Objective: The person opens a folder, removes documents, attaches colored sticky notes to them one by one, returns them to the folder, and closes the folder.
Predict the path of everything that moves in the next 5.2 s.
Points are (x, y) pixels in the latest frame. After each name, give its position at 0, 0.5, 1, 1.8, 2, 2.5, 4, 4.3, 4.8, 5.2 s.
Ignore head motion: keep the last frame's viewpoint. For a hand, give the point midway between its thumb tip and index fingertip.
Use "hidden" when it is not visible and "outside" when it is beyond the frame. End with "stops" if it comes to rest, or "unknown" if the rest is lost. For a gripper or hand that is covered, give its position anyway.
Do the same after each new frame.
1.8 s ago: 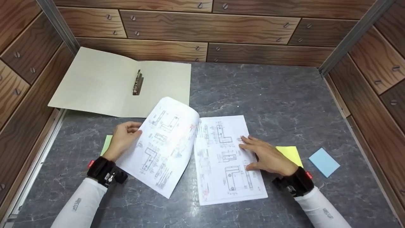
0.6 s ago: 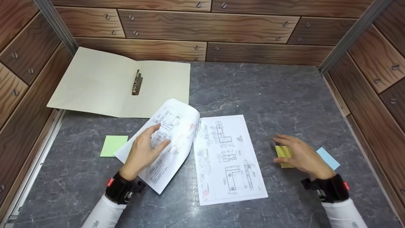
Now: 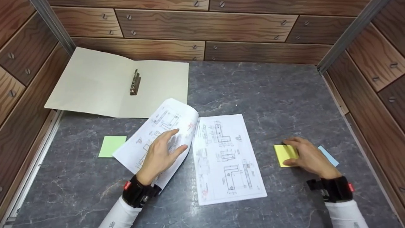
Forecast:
yellow sticky note pad: (287, 156) (288, 155) (280, 149) (236, 143) (228, 143) (214, 147) (212, 148) stops
left hand: (189, 140) (192, 140) (195, 135) (203, 138) (207, 141) (213, 148) stops
right hand: (286, 154) (287, 154) (284, 144) (241, 133) (232, 134) (219, 137) (216, 160) (216, 159) (219, 155) (223, 152)

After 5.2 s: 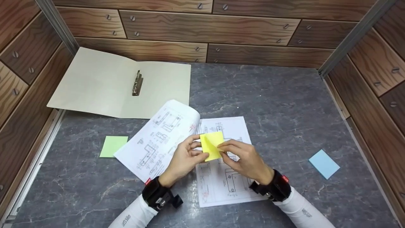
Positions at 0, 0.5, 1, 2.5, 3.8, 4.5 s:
yellow sticky note pad: (212, 147) (211, 151) (211, 158) (212, 158) (210, 155) (207, 151)
single yellow sticky note: (214, 143) (215, 144) (212, 147) (219, 150) (226, 141) (238, 130)
right hand: (224, 154) (228, 154) (228, 156) (226, 147) (237, 138) (249, 129)

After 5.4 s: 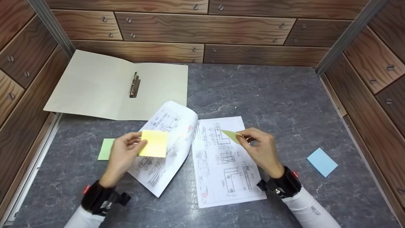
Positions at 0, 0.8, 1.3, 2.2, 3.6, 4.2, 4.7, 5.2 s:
yellow sticky note pad: (153, 144) (95, 143) (86, 148) stops
single yellow sticky note: (232, 136) (230, 138) (230, 140) (228, 140) (213, 144) (203, 144) (199, 144) (199, 146)
left hand: (153, 140) (97, 140) (88, 145) (114, 139) (172, 166) (171, 166) unknown
right hand: (242, 138) (241, 140) (240, 141) (238, 142) (224, 150) (212, 147) (208, 148) (208, 150)

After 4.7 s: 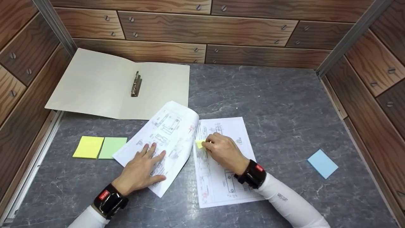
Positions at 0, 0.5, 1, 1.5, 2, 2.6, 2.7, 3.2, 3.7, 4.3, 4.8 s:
single yellow sticky note: (201, 144) (200, 146) (200, 148) (200, 149) (200, 150) (200, 151) (200, 151) (198, 152) (198, 152) (201, 152) (205, 152)
right hand: (210, 148) (209, 150) (208, 155) (207, 157) (207, 160) (207, 163) (207, 163) (207, 162) (206, 161) (207, 159) (210, 159)

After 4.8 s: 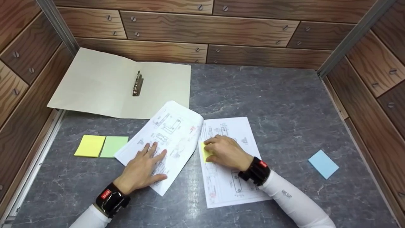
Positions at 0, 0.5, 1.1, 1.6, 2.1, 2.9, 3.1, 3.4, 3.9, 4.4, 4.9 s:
single yellow sticky note: (206, 151) (210, 152) (212, 152) (212, 151) (213, 151) (216, 148) stops
right hand: (211, 158) (217, 157) (223, 157) (224, 157) (225, 157) (241, 145) (258, 144) (285, 145) (318, 156) (324, 162) (325, 161)

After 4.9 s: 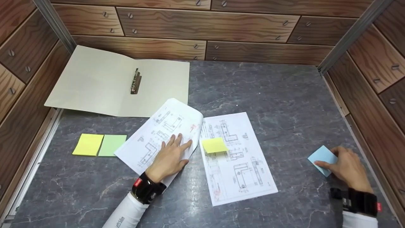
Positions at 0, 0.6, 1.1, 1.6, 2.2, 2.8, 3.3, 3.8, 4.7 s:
blue sticky note pad: (323, 160) (312, 150) (276, 142) (244, 143) (230, 144) (220, 143) (218, 140) stops
left hand: (196, 153) (196, 153) (195, 153) (196, 152) (208, 143) (218, 141) stops
right hand: (325, 159) (319, 144) (283, 134) (250, 135) (234, 136) (225, 135) (227, 133) (219, 150) (222, 147)

